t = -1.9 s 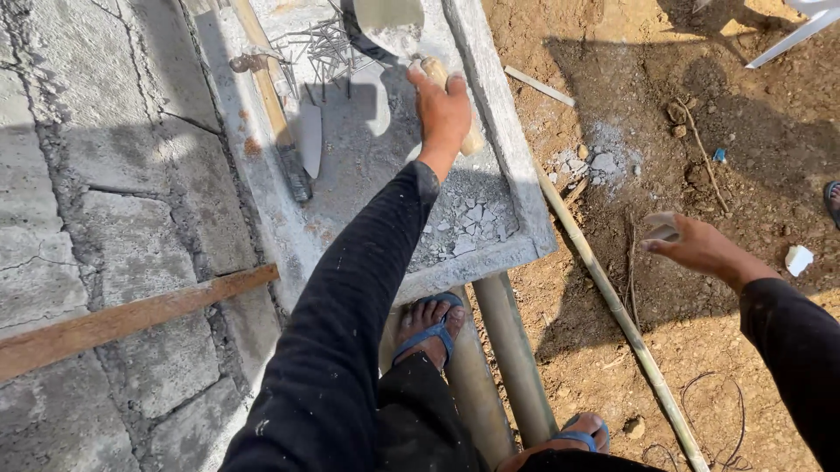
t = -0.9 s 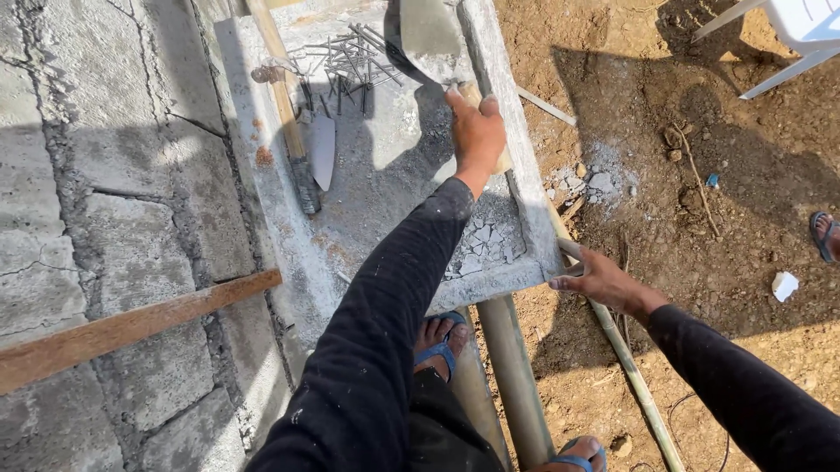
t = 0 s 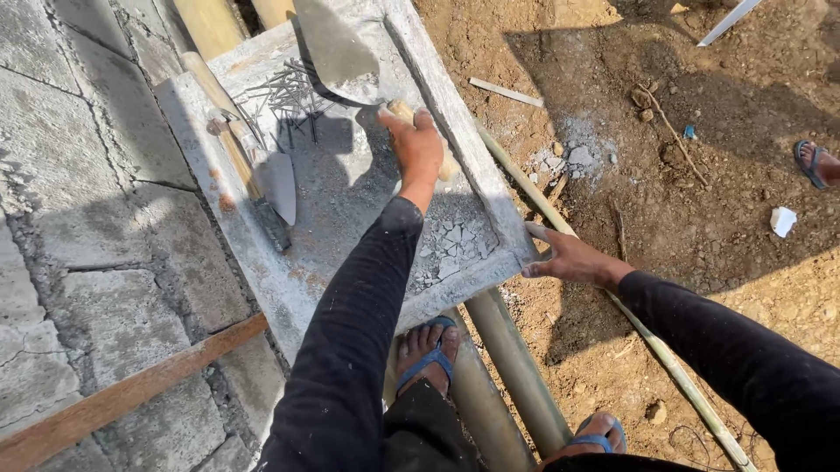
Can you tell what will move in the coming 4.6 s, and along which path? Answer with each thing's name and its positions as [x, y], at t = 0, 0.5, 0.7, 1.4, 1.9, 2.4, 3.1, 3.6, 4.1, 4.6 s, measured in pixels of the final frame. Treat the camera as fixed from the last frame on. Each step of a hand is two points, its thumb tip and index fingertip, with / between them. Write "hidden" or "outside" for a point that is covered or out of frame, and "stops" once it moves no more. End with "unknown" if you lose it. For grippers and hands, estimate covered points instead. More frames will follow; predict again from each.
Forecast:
large rounded trowel with wooden handle: [362, 87] [355, 58] [383, 48] [360, 41] [392, 62] [392, 146] [345, 138] [402, 95] [389, 93] [399, 106]
left hand: [423, 113]/[383, 108] [419, 93]/[379, 89] [423, 84]/[382, 75] [421, 84]/[385, 72] [430, 94]/[391, 85] [413, 176]/[408, 166] [357, 198]/[331, 154] [438, 117]/[403, 103] [428, 128]/[391, 120] [427, 134]/[405, 120]

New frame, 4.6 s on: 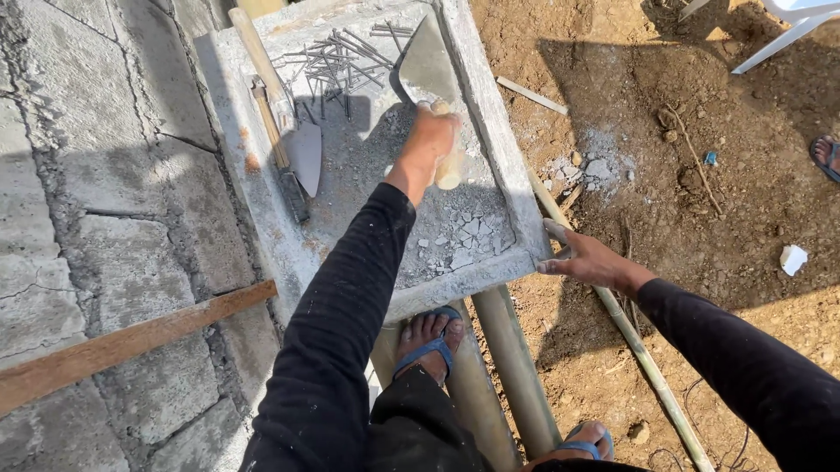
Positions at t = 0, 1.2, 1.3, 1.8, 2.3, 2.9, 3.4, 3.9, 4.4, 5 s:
large rounded trowel with wooden handle: [430, 89] [410, 60] [424, 75] [400, 44] [427, 70] [420, 78] [419, 148] [366, 100] [417, 163] [413, 166]
left hand: [456, 121]/[434, 105] [411, 159]/[392, 108] [412, 155]/[396, 105] [415, 151]/[387, 93] [420, 157]/[403, 104] [420, 168]/[403, 112] [429, 204]/[417, 167] [416, 139]/[401, 127] [431, 232]/[423, 201] [412, 254]/[396, 204]
right hand: [538, 269]/[546, 217] [653, 265]/[653, 235] [674, 263]/[678, 235] [707, 264]/[714, 240] [694, 262]/[703, 237] [691, 265]/[697, 241] [695, 262]/[704, 238] [696, 263]/[703, 240] [703, 263]/[711, 240] [713, 270]/[720, 247]

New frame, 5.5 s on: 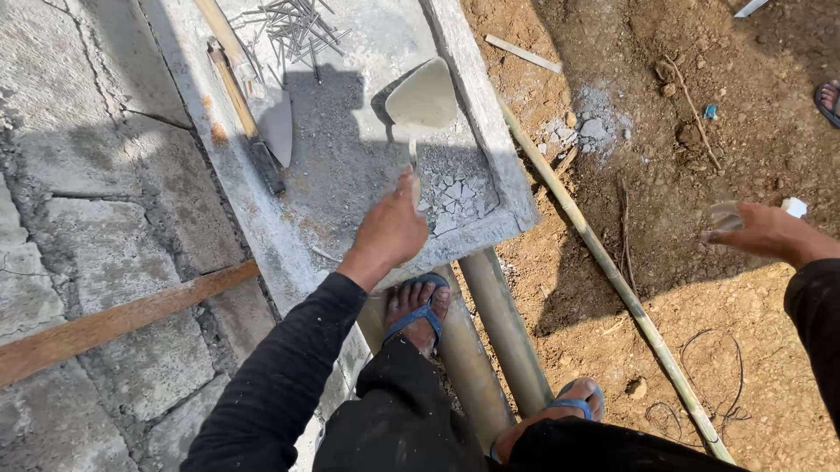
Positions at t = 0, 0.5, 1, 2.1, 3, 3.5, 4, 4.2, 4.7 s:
large rounded trowel with wooden handle: [417, 121] [429, 115] [429, 201] [356, 200] [380, 217] [323, 195] [329, 173] [329, 200] [305, 209]
left hand: [412, 217]/[394, 164] [429, 206]/[401, 160] [405, 253]/[393, 221] [346, 290]/[336, 253] [369, 295]/[351, 258] [311, 245]/[295, 233] [356, 199]/[350, 199] [315, 164]/[275, 122] [277, 285]/[261, 269]
right hand: [706, 232]/[717, 210] [726, 238]/[740, 214] [723, 235]/[741, 213] [716, 237]/[733, 214] [701, 215]/[718, 190] [703, 207]/[723, 183] [713, 233]/[729, 207] [712, 224]/[728, 204] [700, 213]/[717, 188]

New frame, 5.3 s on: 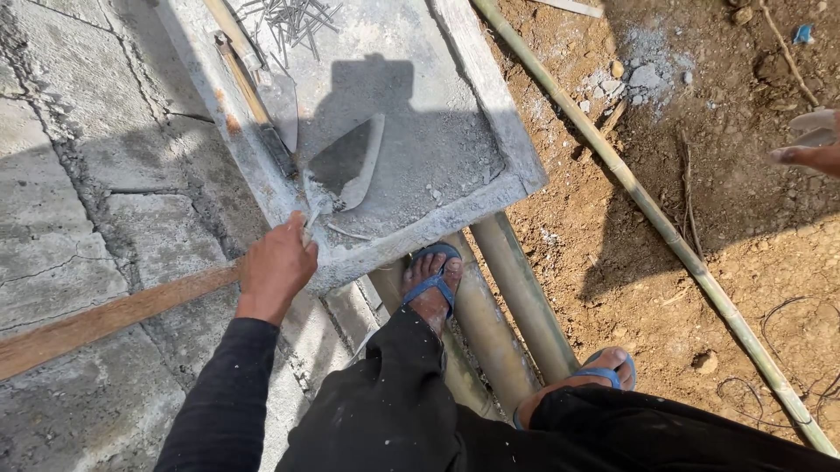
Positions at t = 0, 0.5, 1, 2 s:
large rounded trowel with wooden handle: [336, 184] [404, 200] [378, 184] [362, 187]
left hand: [313, 244]/[301, 219] [377, 241]/[373, 208] [365, 243]/[346, 218] [343, 254]/[334, 244]
right hand: [767, 148]/[796, 120] [745, 154]/[768, 123] [767, 174]/[793, 145] [484, 184]/[502, 179]

